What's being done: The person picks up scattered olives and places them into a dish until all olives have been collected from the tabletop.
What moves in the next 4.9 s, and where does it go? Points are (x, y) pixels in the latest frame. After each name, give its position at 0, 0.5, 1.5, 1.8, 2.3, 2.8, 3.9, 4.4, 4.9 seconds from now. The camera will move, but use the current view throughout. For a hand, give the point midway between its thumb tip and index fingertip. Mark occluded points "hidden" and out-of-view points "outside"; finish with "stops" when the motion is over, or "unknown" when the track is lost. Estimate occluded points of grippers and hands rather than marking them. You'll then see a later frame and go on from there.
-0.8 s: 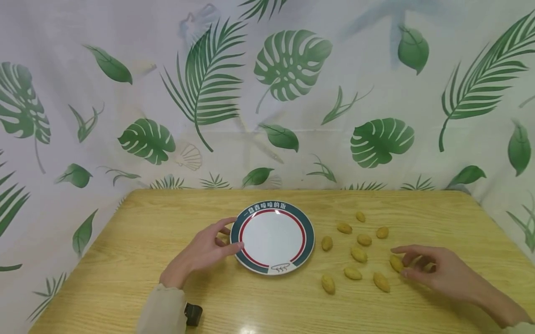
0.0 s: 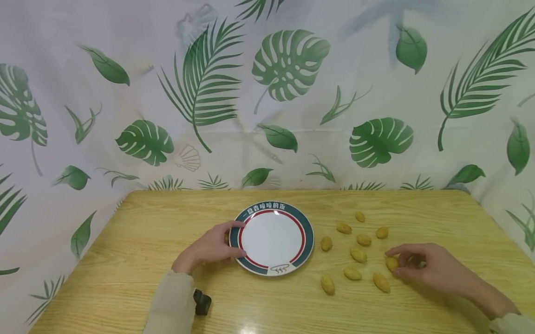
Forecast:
yellow-green olive: (391, 264) (390, 262) (362, 244) (349, 239) (326, 235) (307, 231) (273, 236) (265, 235) (265, 235)
right hand: (387, 257) (385, 254) (361, 236) (350, 232) (328, 229) (310, 229) (280, 233) (272, 230) (270, 231)

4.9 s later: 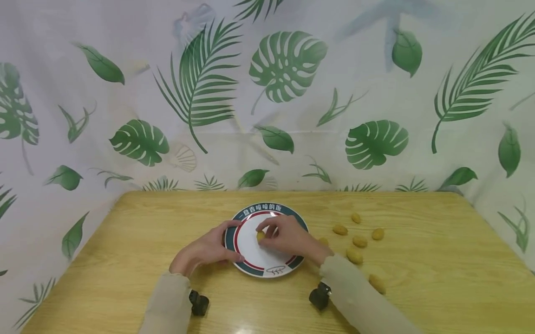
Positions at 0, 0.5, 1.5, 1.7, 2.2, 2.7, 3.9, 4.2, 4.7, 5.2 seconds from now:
yellow-green olive: (377, 283) (377, 283) (377, 283) (377, 283) (377, 283) (377, 283) (377, 283) (377, 282) (377, 282) (375, 272)
right hand: (267, 232) (274, 233) (302, 227) (313, 223) (337, 227) (361, 238) (377, 269) (376, 271) (376, 273) (373, 261)

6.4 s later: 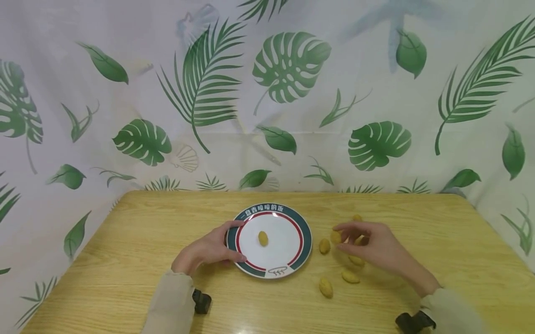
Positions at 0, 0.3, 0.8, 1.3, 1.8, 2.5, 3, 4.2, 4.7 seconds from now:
yellow-green olive: (336, 238) (322, 236) (298, 238) (281, 242) (273, 246) (273, 251) stops
right hand: (337, 232) (325, 232) (303, 234) (287, 238) (280, 242) (279, 246) (291, 239) (336, 230) (355, 235)

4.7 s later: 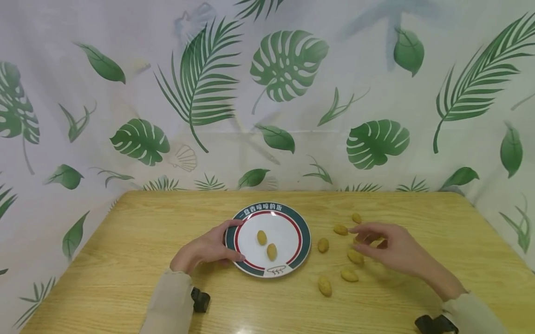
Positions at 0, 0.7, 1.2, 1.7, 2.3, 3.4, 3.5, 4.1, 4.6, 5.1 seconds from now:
yellow-green olive: (355, 256) (355, 256) (354, 257) (353, 258) (353, 257) (332, 243) (329, 242) (311, 235) (299, 233) (285, 229)
right hand: (353, 234) (358, 247) (355, 249) (353, 251) (351, 250) (334, 238) (332, 238) (314, 231) (303, 229) (290, 225)

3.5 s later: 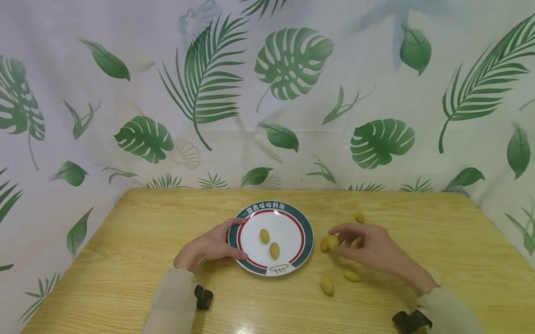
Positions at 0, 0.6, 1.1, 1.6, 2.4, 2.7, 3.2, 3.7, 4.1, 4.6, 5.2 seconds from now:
yellow-green olive: (332, 241) (314, 234) (302, 232) (288, 228) (278, 231) stops
right hand: (335, 237) (317, 231) (306, 228) (293, 224) (282, 228) (281, 228) (284, 229) (294, 226) (302, 226) (317, 228) (337, 233)

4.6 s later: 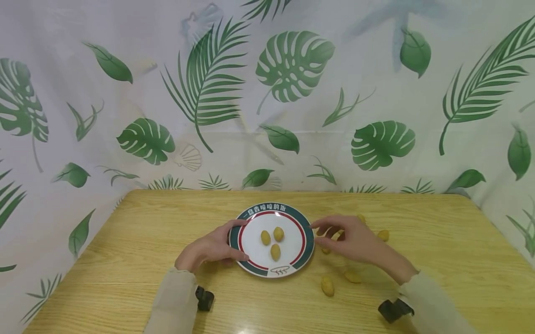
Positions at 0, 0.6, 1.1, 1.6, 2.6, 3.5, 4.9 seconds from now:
yellow-green olive: (353, 276) (353, 276) (353, 276) (353, 276) (351, 275) (344, 256) (315, 242)
right hand: (318, 230) (338, 235) (350, 252) (354, 263) (352, 266) (345, 249) (319, 236)

